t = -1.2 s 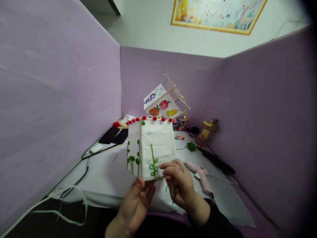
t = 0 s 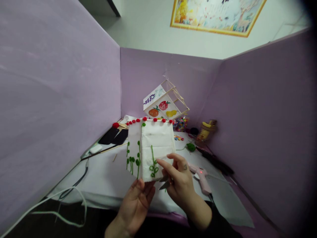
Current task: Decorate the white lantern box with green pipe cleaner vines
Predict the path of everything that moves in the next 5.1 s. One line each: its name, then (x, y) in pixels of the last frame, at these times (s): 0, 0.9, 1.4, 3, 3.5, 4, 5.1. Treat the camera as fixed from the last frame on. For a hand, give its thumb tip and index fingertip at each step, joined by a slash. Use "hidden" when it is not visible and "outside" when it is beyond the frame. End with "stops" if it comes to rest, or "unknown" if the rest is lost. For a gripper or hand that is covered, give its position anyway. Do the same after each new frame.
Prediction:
red thread snips: (166, 183) (165, 186) (164, 185) (172, 193) (169, 193) (233, 208) (177, 163)
left hand: (144, 179)/(144, 173) (143, 179)/(145, 175) (143, 178)/(145, 175) (145, 178)/(145, 175) (144, 178)/(145, 172) (144, 179)/(142, 178) (137, 178)/(138, 173)
right hand: (169, 171)/(159, 161) (167, 175)/(156, 166) (166, 174)/(156, 166) (168, 177)/(159, 171) (164, 178)/(158, 176) (203, 177)/(204, 182) (181, 171)/(176, 160)

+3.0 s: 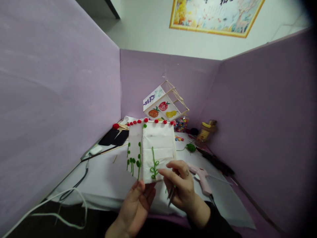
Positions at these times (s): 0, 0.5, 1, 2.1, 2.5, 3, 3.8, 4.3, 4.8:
red thread snips: (172, 194) (170, 194) (234, 208) (177, 163) (177, 168) stops
left hand: (145, 179)/(145, 176) (145, 179)/(145, 173) (145, 180)/(142, 179) (137, 179)/(139, 174) (140, 178)/(138, 174) (141, 179)/(140, 175) stops
right hand: (168, 178)/(159, 172) (164, 179)/(158, 177) (203, 177)/(204, 182) (181, 172)/(176, 160) (178, 172)/(177, 171) (179, 178)/(178, 183) (162, 163)/(153, 165) (166, 171)/(161, 174) (170, 177)/(166, 181)

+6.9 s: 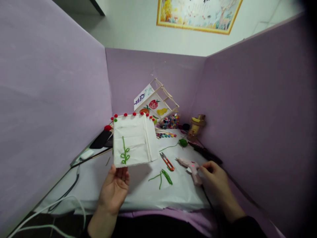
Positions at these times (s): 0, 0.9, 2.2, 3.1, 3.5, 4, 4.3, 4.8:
white lantern box with red pompoms and green vines: (134, 139) (132, 128) (134, 133) (140, 137) (144, 139) (133, 135) stops
pink hot glue gun: (193, 169) (193, 169) (195, 165) (157, 160) (165, 160) (159, 161) (155, 159) (153, 158)
left hand: (116, 168)/(116, 163) (121, 151)/(121, 148) (129, 157)/(127, 155) (136, 161)/(134, 158) (134, 162)/(131, 160) (134, 160)/(132, 160) (135, 160)/(134, 158) (134, 160)/(134, 157)
right hand: (201, 166)/(202, 169) (198, 168)/(198, 170) (197, 170)/(193, 168) (153, 169)/(152, 161) (159, 169)/(158, 164) (153, 169)/(153, 164) (150, 166)/(150, 164) (147, 164)/(148, 165)

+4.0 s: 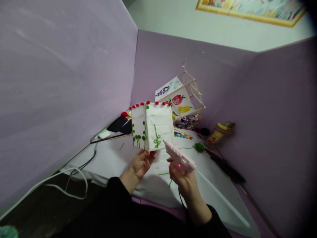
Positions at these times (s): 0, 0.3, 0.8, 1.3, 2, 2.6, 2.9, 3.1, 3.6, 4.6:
pink hot glue gun: (181, 159) (175, 156) (173, 155) (173, 153) (173, 153) (172, 153) (171, 154) (173, 153) (223, 155) (212, 178)
right hand: (169, 165)/(168, 160) (165, 162)/(165, 159) (163, 159)/(162, 159) (162, 158)/(163, 161) (163, 158)/(164, 164) (163, 158)/(164, 165) (163, 159)/(163, 163) (166, 159)/(167, 165) (221, 157)/(212, 162) (185, 169)/(181, 171)

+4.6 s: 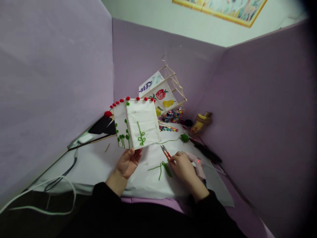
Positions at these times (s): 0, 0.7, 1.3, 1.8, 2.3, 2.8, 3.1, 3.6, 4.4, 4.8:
right hand: (172, 161)/(169, 163) (170, 158)/(171, 162) (147, 135)/(147, 137) (142, 133)/(142, 134) (142, 134)/(142, 135) (146, 139)/(143, 139) (146, 138)/(142, 137) (145, 131)/(136, 134) (145, 132)/(141, 133) (148, 136)/(145, 136)

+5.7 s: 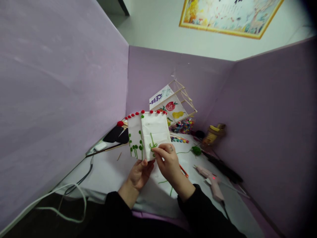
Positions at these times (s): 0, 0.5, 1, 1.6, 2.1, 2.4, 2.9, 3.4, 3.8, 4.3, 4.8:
right hand: (157, 152)/(152, 149) (158, 153)/(153, 151) (158, 151)/(153, 148) (159, 151)/(154, 148) (156, 145)/(150, 143) (154, 146)/(149, 142) (154, 145)/(151, 142) (154, 146)/(151, 143) (154, 146)/(152, 144) (156, 147)/(149, 144) (159, 148)/(152, 145)

